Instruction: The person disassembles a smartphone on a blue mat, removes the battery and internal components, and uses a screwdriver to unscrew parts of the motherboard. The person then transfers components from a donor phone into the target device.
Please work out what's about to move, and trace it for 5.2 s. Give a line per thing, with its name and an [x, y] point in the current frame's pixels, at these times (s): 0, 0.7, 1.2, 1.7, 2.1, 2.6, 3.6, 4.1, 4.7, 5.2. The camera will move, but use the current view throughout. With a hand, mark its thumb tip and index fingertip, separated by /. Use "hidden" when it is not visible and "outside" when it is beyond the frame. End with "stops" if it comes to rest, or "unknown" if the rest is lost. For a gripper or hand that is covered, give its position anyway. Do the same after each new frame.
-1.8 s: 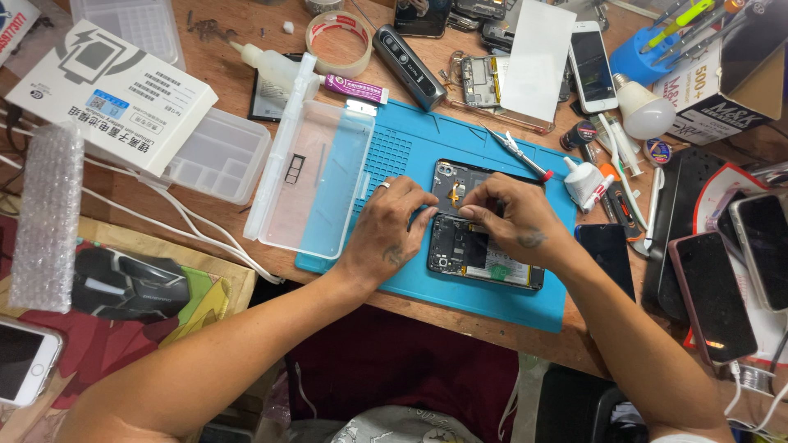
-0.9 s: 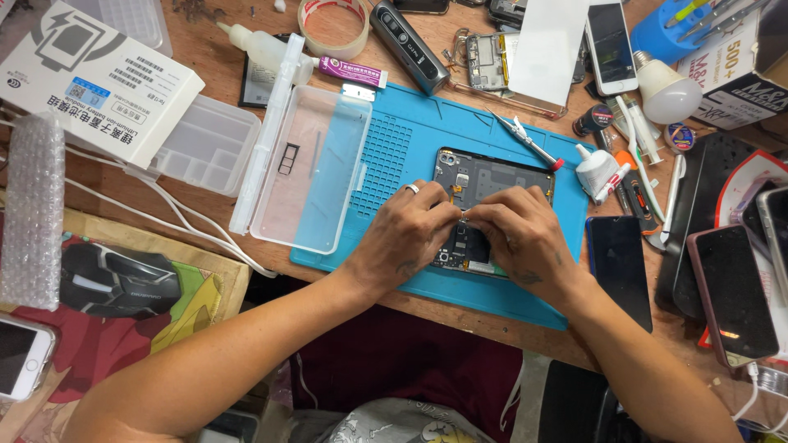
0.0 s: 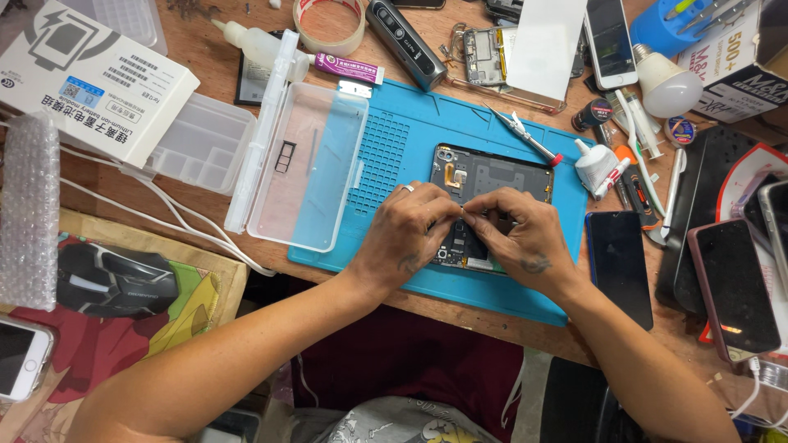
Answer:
left hand: [455, 223]/[456, 217] [440, 188]/[439, 180] [456, 176]/[460, 152] [455, 201]/[464, 160] [457, 209]/[468, 171] [457, 209]/[468, 175] [459, 211]/[467, 179] stops
right hand: [466, 221]/[468, 209] [460, 201]/[462, 190] [466, 211]/[470, 201] [465, 215]/[469, 207] [483, 215]/[479, 206] [477, 217]/[479, 206] [480, 237]/[466, 215] [481, 234]/[463, 219] [487, 229]/[476, 216] [488, 230]/[467, 220]

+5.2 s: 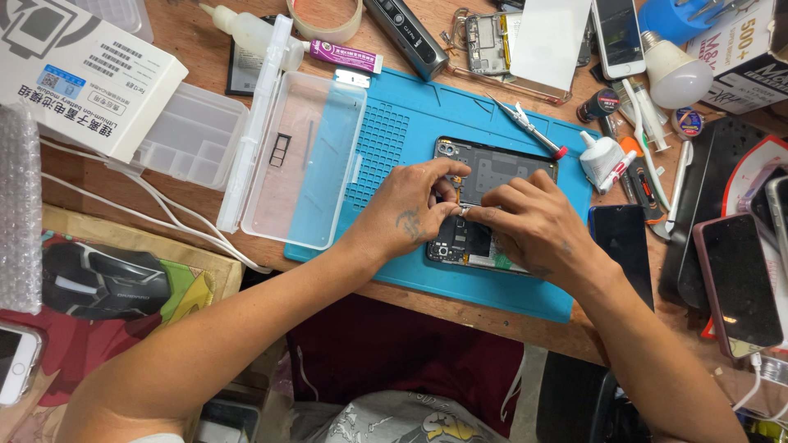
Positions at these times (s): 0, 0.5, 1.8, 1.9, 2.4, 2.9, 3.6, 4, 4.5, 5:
black SIM card tray: [280, 149] [280, 149] hidden hidden hidden hidden hidden [447, 112] [464, 121] [458, 121]
left hand: [458, 207]/[467, 174] [458, 207]/[467, 174] [445, 199]/[446, 178] [444, 198]/[444, 188] [448, 207]/[439, 212] [435, 211]/[426, 225] [441, 193]/[435, 207] [406, 167]/[420, 154] [416, 167]/[424, 150] [414, 167]/[425, 149]
right hand: [489, 225]/[468, 214] [490, 227]/[466, 214] [461, 185]/[455, 170] [435, 177]/[425, 161] [312, 153]/[312, 128] [302, 157]/[297, 131] [303, 160]/[306, 132] [450, 104]/[456, 90] [467, 111]/[474, 104] [442, 173]/[445, 162]

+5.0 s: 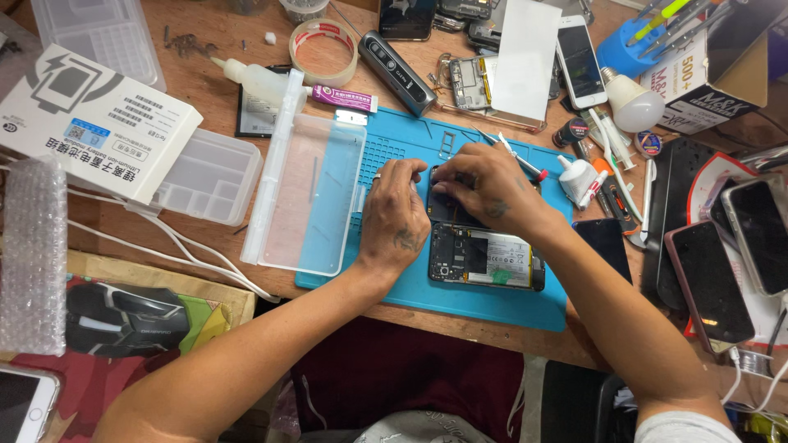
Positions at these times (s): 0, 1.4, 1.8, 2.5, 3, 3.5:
tiny silver metal bracket: hidden [446, 176] [448, 178] [456, 207] [461, 226] [458, 227]
left hand: [412, 186]/[422, 169] [447, 189]/[439, 184] [448, 190]/[445, 185] [474, 226]/[472, 215] [453, 220]/[455, 214] [449, 216]/[446, 212]
right hand: [438, 190]/[440, 179] [452, 173]/[458, 174] [453, 178]/[451, 180] [482, 213]/[486, 207] [468, 225]/[473, 221] [467, 228]/[476, 225]

